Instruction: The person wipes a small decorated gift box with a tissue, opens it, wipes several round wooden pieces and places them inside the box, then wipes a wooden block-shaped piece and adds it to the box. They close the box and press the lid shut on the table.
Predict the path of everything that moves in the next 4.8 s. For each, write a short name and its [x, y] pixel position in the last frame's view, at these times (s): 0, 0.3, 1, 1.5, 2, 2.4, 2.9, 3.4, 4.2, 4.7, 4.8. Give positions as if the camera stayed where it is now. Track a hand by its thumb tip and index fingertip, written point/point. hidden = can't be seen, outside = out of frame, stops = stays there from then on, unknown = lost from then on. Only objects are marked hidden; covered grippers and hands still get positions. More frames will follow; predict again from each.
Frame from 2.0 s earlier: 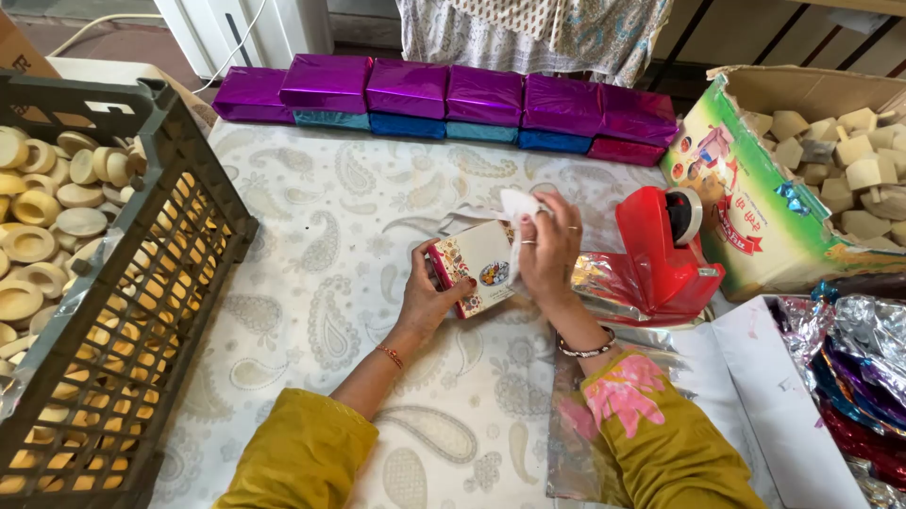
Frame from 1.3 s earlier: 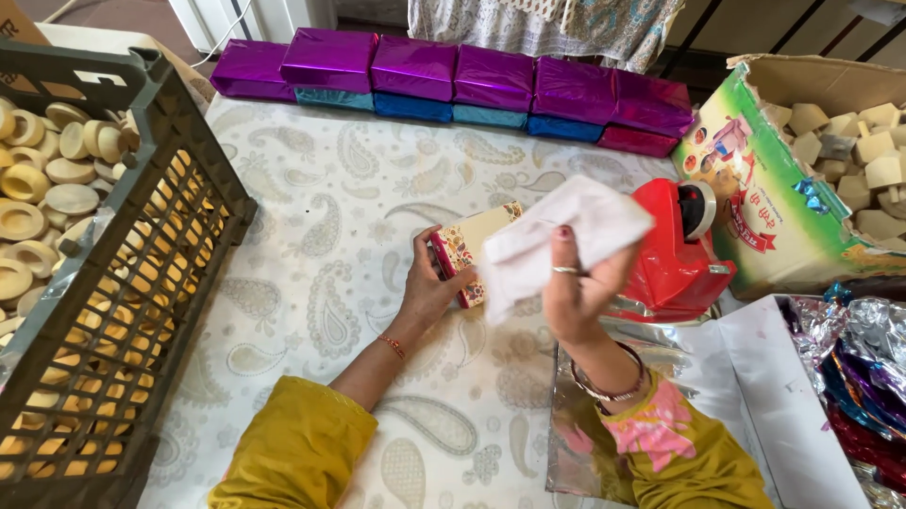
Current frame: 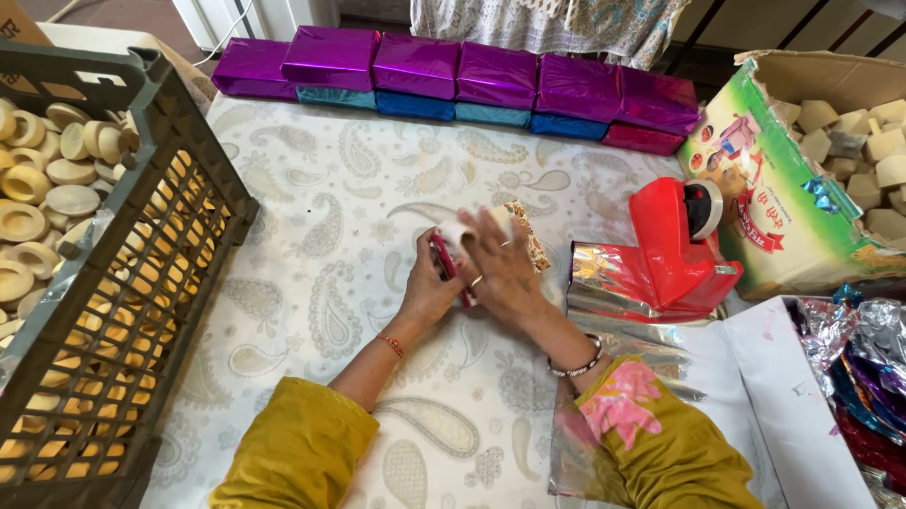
cream floral gift box lid: [510, 240] [484, 252] [469, 259] [484, 256] [449, 232] [491, 269] [454, 226] [491, 254] [489, 248] [472, 264] [474, 264]
white tissue: [456, 233] [529, 199] [515, 212] [526, 210] [512, 232] [512, 242] [513, 256] [538, 213] [450, 254] [511, 215] [521, 236]
left hand: [473, 269]/[439, 231] [474, 273]/[443, 225] [453, 249]/[429, 222] [453, 258]/[436, 249] [443, 255]/[390, 217] [478, 290]/[451, 224] [443, 248]/[382, 214] [460, 270]/[441, 210] [460, 275]/[426, 234] [460, 269]/[430, 235] [462, 270]/[436, 233]
right hand: [461, 261]/[465, 240] [528, 211]/[516, 214] [520, 219]/[497, 210] [537, 211]/[518, 221] [520, 222]/[507, 230] [546, 212]/[496, 225] [503, 234]/[492, 221] [546, 212]/[529, 224] [467, 272]/[466, 242] [506, 235]/[508, 218] [519, 224]/[508, 216]

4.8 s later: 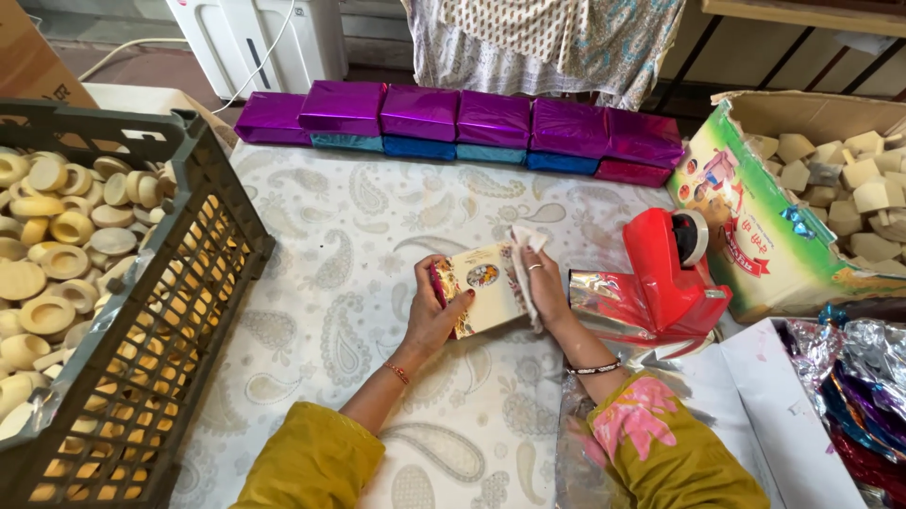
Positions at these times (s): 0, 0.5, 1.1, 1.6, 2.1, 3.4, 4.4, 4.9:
cream floral gift box lid: [481, 288] [447, 270] [451, 265] [483, 288] [462, 276] [487, 285] [433, 255] [436, 259]
white tissue: [525, 262] [508, 290] [504, 306] [522, 275] [510, 273] [542, 268] [503, 274] [505, 277]
left hand: [470, 295]/[444, 260] [434, 274]/[403, 252] [437, 271]/[405, 252] [476, 299]/[430, 251] [425, 265]/[379, 240] [484, 316]/[446, 250] [425, 270]/[387, 234] [426, 276]/[386, 235]
right hand: [523, 250]/[513, 243] [502, 268]/[487, 267] [508, 265]/[492, 272] [523, 249]/[500, 242] [500, 262]/[491, 270] [532, 243]/[525, 249] [483, 258]/[475, 256] [485, 260]/[475, 256]

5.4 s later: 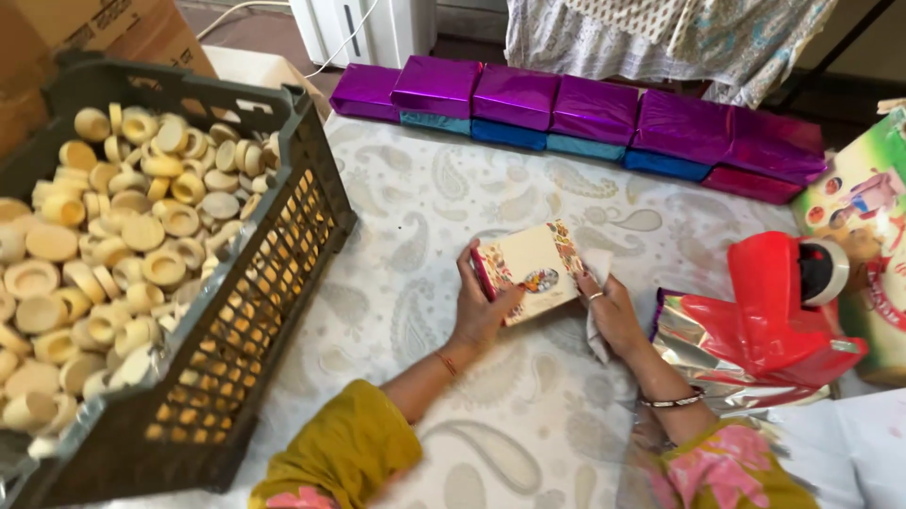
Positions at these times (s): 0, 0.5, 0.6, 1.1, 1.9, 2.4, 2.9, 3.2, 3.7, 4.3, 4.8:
cream floral gift box lid: [529, 271] [526, 269] [529, 270] [547, 287] [519, 253] [534, 274] [544, 275] stops
white tissue: [596, 290] [598, 292] [596, 293] [596, 283] [623, 257] [638, 280] stops
left hand: [519, 289]/[478, 241] [513, 283]/[469, 236] [516, 285]/[479, 236] [536, 300]/[514, 248] [496, 268]/[467, 235] [502, 278]/[479, 233] [547, 302]/[491, 240] [549, 303]/[489, 241] [545, 304]/[485, 237] [530, 299]/[481, 238] [525, 295]/[480, 240]
right hand: [583, 275]/[570, 274] [586, 271]/[573, 272] [587, 270]/[572, 267] [589, 267]/[575, 268] [601, 281]/[625, 255] [562, 329]/[574, 276] [568, 319]/[584, 279] [577, 317]/[597, 269] [578, 314]/[591, 279] stops

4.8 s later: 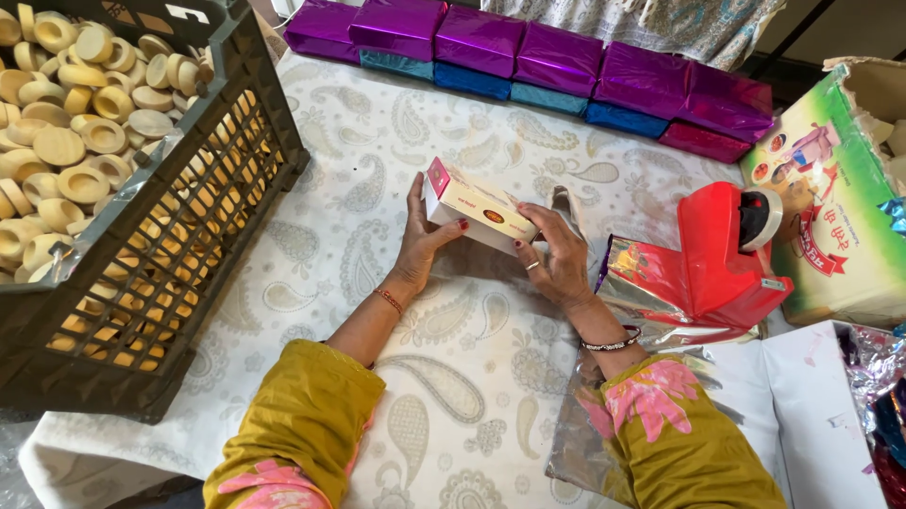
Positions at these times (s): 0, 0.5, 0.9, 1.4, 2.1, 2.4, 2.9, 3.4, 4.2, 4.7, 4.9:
cream floral gift box lid: [483, 204] [474, 199] [488, 216] [491, 220] [498, 220] [498, 220] [506, 222] stops
white gift box base: [474, 230] [468, 224] [477, 243] [470, 248] [488, 252] stops
white tissue: [568, 209] [609, 216] [625, 219] stops
left hand: [461, 225]/[421, 172] [442, 208]/[410, 173] [459, 229]/[440, 176] [464, 240]/[455, 191] [478, 249]/[440, 179] [476, 250]/[445, 177] [490, 251]/[450, 182] [470, 237]/[441, 180] [475, 246]/[446, 181] stops
right hand: [516, 239]/[524, 208] [541, 223]/[562, 192] [541, 233]/[528, 203] [503, 277]/[500, 213] [527, 260]/[514, 216] [527, 263]/[515, 217] [538, 249]/[527, 212] [527, 250]/[515, 207] [533, 244]/[520, 209] [521, 256]/[515, 208] [524, 252]/[520, 207]

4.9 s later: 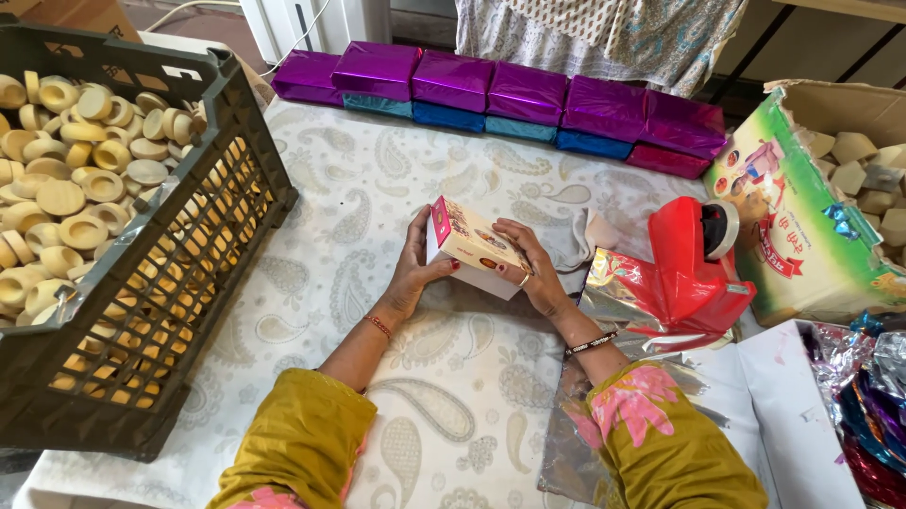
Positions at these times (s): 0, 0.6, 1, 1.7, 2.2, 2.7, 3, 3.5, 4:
cream floral gift box lid: [481, 242] [483, 233] [535, 201] [523, 208] stops
white gift box base: [473, 273] [470, 273] [466, 253] [461, 248] [419, 193] [418, 209] [405, 209] [419, 200] [466, 248]
left hand: [455, 268]/[429, 205] [438, 253]/[429, 205] [432, 256]/[427, 209] [420, 248]/[404, 200] [423, 218]/[393, 182] [449, 266]/[436, 210] [438, 256]/[410, 227] [398, 221]/[383, 198] [419, 226]/[426, 245]
right hand: [500, 269]/[494, 228] [500, 263]/[503, 225] [583, 212]/[536, 206] [522, 229]/[504, 226] [526, 229]/[517, 217] [528, 230]/[516, 220] [525, 232]/[513, 226] [524, 233]/[511, 231] [516, 243]/[505, 238]

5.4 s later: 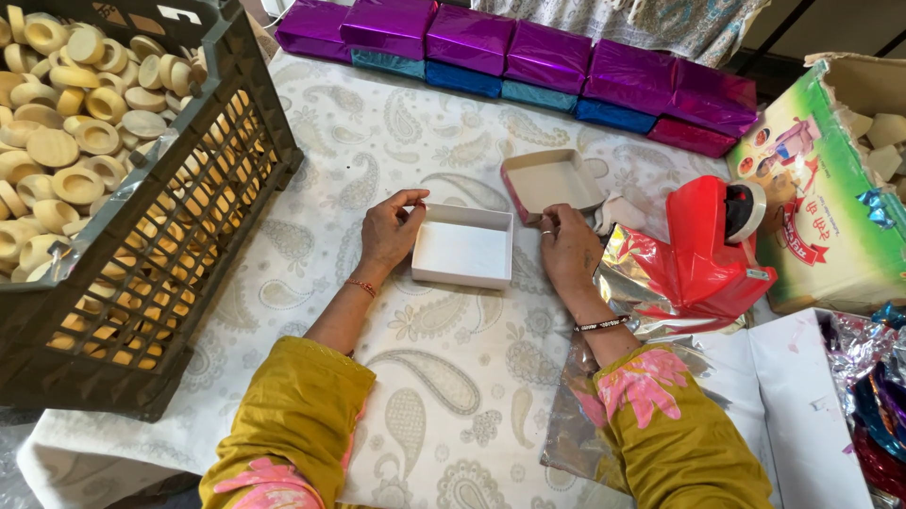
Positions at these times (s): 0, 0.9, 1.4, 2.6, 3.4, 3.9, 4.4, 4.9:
stack of round wooden pieces: hidden hidden hidden hidden [17, 255] [10, 245] [185, 248] [365, 251]
left hand: [423, 208]/[427, 195] [422, 155]/[419, 130] unknown

